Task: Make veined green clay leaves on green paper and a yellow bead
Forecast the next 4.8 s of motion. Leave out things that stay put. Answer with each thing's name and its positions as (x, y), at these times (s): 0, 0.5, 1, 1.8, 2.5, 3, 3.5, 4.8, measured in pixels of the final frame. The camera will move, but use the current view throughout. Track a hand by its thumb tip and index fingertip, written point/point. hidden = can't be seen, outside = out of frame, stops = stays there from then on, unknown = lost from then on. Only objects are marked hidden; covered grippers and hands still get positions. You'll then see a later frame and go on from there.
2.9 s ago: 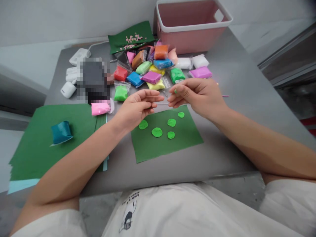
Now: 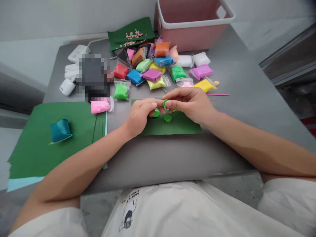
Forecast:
left hand: (158, 105)/(168, 112) (158, 107)/(167, 112) (174, 108)/(166, 101) (171, 105)/(163, 106) (170, 100)/(164, 102) (173, 105)/(166, 100) (174, 104)/(165, 107) (173, 106)/(164, 105)
right hand: (162, 106)/(162, 102) (161, 106)/(162, 104) (161, 105)/(166, 103) (160, 103)/(163, 103) (161, 103)/(162, 97) (161, 102)/(165, 99) (161, 103)/(162, 97) (166, 94)/(163, 92)

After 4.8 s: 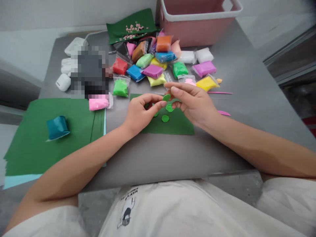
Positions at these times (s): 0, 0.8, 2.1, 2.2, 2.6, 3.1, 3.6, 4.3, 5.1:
small green clay leaf: (167, 97) (187, 120) (177, 126) (177, 125) (177, 125) (146, 123) (144, 128) stops
left hand: (174, 103)/(165, 103) (164, 95)/(167, 100) (169, 129)/(169, 118) (169, 129)/(168, 118) (164, 98)/(159, 99) (121, 110)/(130, 109) (124, 127)/(132, 129) (130, 133)/(139, 130) (128, 133)/(138, 129)
right hand: (167, 91)/(164, 89) (185, 121)/(189, 119) (175, 126)/(178, 126) (176, 125)/(177, 126) (176, 126)/(178, 126) (146, 121)/(145, 121) (144, 125)/(143, 127) (146, 127)/(145, 126) (148, 142)/(141, 129)

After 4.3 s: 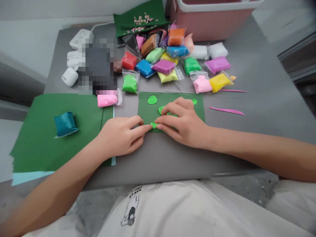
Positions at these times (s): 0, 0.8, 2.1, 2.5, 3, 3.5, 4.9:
green paper sheet with clay leaves: (171, 112) (171, 112) (171, 112) (171, 111) (172, 114) (170, 103) (170, 105)
small green clay leaf: (154, 125) (152, 124) (152, 124) (152, 124) (157, 132) (166, 121) (167, 125)
pink plastic sculpting knife: (227, 110) (227, 110) (227, 110) (225, 108) (223, 106) (244, 92) (196, 129)
left hand: (142, 131)/(149, 127) (139, 130)/(148, 126) (143, 98)/(147, 87) (145, 99)/(143, 95) (137, 93)/(137, 99) (137, 95)/(139, 95) (162, 135)/(159, 129)
right hand: (158, 125)/(155, 124) (159, 141)/(152, 126) (159, 139)/(153, 125) (208, 99)/(196, 95) (211, 111)/(226, 109) (227, 101)/(226, 94) (182, 127)/(179, 130)

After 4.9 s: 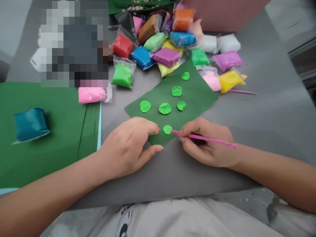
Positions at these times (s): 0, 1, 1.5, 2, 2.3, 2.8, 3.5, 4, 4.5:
pink plastic sculpting knife: (203, 138) (197, 142) (202, 139) (195, 109) (194, 115) (190, 116) (192, 111) (174, 112) (175, 121)
left hand: (160, 144)/(156, 136) (157, 143)/(160, 137) (156, 144)/(160, 139) (156, 146)/(160, 142) (156, 145)/(158, 141) (156, 145)/(158, 141) (156, 145)/(158, 141) stops
right hand: (185, 134)/(182, 139) (181, 137)/(180, 142) (183, 132)/(182, 137) (175, 123)/(182, 116) (173, 126)/(181, 125) (170, 130)/(178, 125) (175, 123)/(184, 109) (170, 120)/(168, 120) (171, 126)/(170, 133)

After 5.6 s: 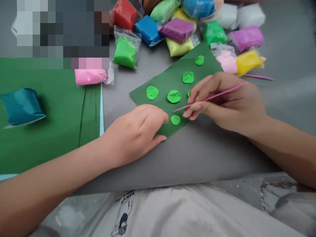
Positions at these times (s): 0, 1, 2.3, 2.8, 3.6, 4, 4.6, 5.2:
green clay lump: hidden hidden (162, 121) (162, 121) (162, 121) (162, 120) (151, 109) (147, 106)
pink plastic sculpting knife: (210, 98) (214, 115) (185, 95) (183, 93) (203, 100) (201, 108) (190, 112) (170, 114)
left hand: (161, 134)/(166, 126) (161, 132)/(165, 125) (160, 132)/(165, 123) (160, 132)/(165, 124) (160, 132)/(167, 123) (159, 132)/(166, 123) (160, 131)/(164, 116) (163, 131)/(160, 106)
right hand: (184, 111)/(200, 108) (186, 116)/(198, 125) (174, 106)/(172, 105) (172, 105)/(168, 103) (186, 110)/(179, 119) (184, 113)/(174, 123) (177, 117)/(169, 126) (169, 119)/(162, 124)

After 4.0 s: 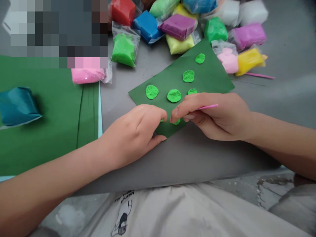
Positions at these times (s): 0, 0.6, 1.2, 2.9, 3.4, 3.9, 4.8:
green clay lump: (162, 120) (151, 109) (147, 106) (167, 153) stops
pink plastic sculpting knife: (202, 108) (191, 113) (170, 114) hidden hidden (239, 133) (229, 133)
left hand: (159, 132)/(166, 123) (161, 131)/(164, 116) (163, 131)/(161, 106) (162, 148)/(172, 157) (161, 147)/(172, 157) (163, 149)/(172, 157) (160, 146)/(170, 156)
right hand: (185, 113)/(175, 124) (178, 118)/(169, 126) (170, 120)/(162, 125) unknown

